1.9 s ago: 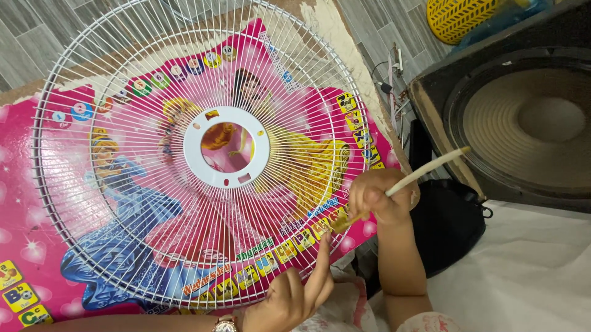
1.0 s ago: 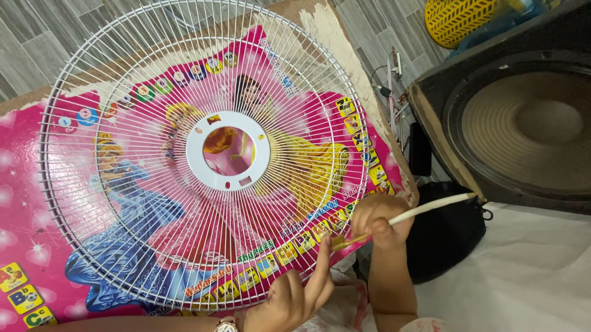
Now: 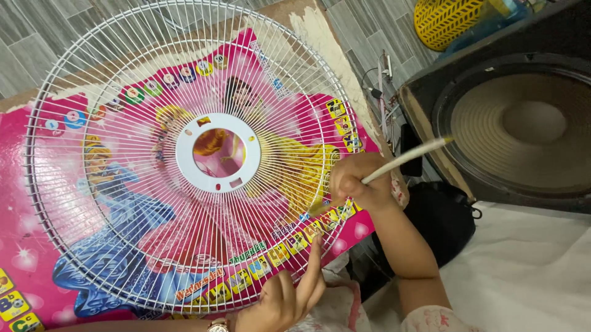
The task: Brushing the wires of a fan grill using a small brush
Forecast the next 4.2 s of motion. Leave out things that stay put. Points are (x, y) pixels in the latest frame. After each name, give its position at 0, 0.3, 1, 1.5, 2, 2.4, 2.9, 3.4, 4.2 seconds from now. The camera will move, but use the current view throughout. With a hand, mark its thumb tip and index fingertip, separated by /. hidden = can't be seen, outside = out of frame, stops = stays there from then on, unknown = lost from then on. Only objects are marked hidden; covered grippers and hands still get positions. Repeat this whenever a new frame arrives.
white wire fan grill: (218, 152) (218, 151) (219, 153) (220, 153) (222, 154) (218, 157) (210, 167) stops
small brush with long white handle: (380, 172) (382, 173) (384, 184) (385, 179) (385, 169) (385, 182) (389, 220) (387, 229) (411, 198)
left hand: (297, 267)/(305, 256) (296, 269)/(298, 268) (297, 267)/(303, 261) (292, 272)/(296, 269) (300, 269)/(303, 265) (293, 274)/(301, 268) (289, 269)/(298, 264) (290, 270)/(297, 267) (288, 275)/(301, 261)
right hand: (342, 185)/(344, 193) (344, 193)/(359, 203) (348, 201)/(366, 204) (355, 199)/(369, 210) (353, 184)/(352, 192) (354, 202)/(368, 211) (357, 235)/(360, 232) (355, 246)/(354, 247) (384, 196)/(383, 207)

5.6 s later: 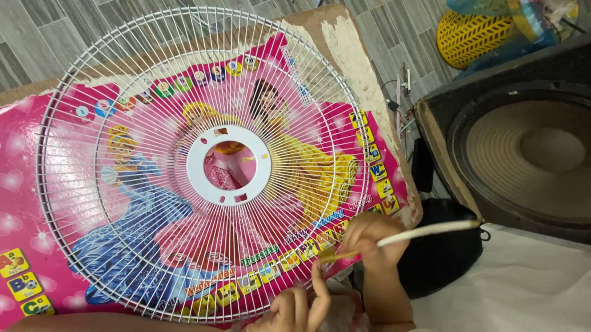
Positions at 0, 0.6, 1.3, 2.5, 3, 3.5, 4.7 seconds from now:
small brush with long white handle: (395, 238) (402, 231) (395, 237) (390, 234) (412, 209) (392, 231) (390, 204)
left hand: (296, 279)/(301, 267) (293, 279)/(307, 265) (298, 283)/(310, 263) (296, 280)/(309, 263) (295, 278)/(306, 265) (296, 279)/(306, 263) (310, 279)/(307, 278)
right hand: (361, 248)/(356, 251) (365, 236)/(369, 238) (352, 243)/(354, 247) (348, 240)/(351, 243) (387, 195)/(386, 207) (352, 232)/(354, 235) (356, 201)/(357, 214)

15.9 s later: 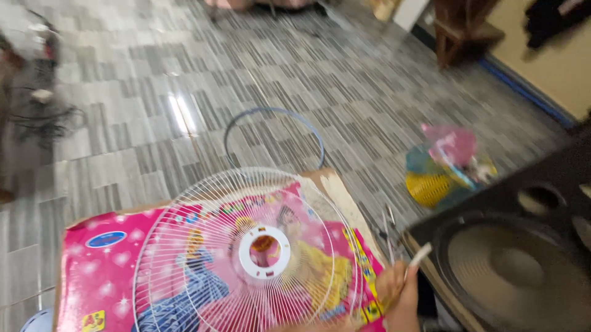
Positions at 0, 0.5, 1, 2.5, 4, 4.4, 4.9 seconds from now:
white wire fan grill: hidden (260, 241) (248, 255) (252, 261) (262, 264) (248, 272) (247, 265)
small brush with long white handle: (406, 277) (375, 262) (376, 295) (383, 270) (405, 265) (391, 291) (369, 315)
right hand: (415, 267)/(402, 287) (355, 272)/(360, 277) (347, 310)/(358, 311) (359, 273)/(364, 280) (393, 261)/(388, 275) (383, 298)/(372, 305) (339, 327)/(350, 329)

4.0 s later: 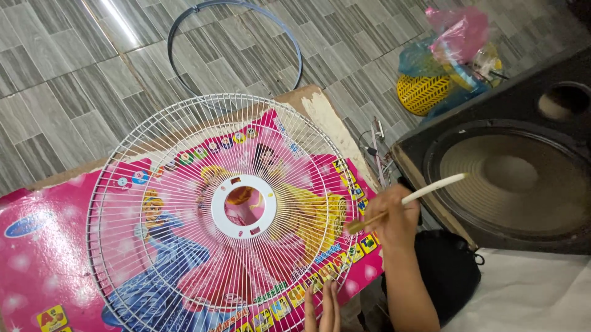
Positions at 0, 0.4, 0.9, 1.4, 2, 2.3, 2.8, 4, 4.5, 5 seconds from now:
white wire fan grill: (244, 207) (230, 215) stops
small brush with long white handle: (405, 200) (388, 227) (362, 246) (373, 217) (359, 239) (357, 238) (356, 228) (364, 197) (358, 203) (415, 194)
left hand: (323, 302)/(332, 286) (320, 308)/(325, 292) (302, 299)/(314, 284) (296, 299)/(311, 286) (309, 296)/(314, 284) (312, 294)/(314, 283) (310, 295)/(312, 283) (314, 299)/(313, 287) stops
right hand: (392, 197)/(384, 211) (380, 236)/(367, 241) (332, 261)/(344, 262) (347, 224)/(357, 233) (332, 250)/(346, 257) (329, 251)/(339, 254) (326, 243)/(337, 247) (337, 200)/(345, 211) (332, 207)/(341, 214) (404, 187)/(392, 172)

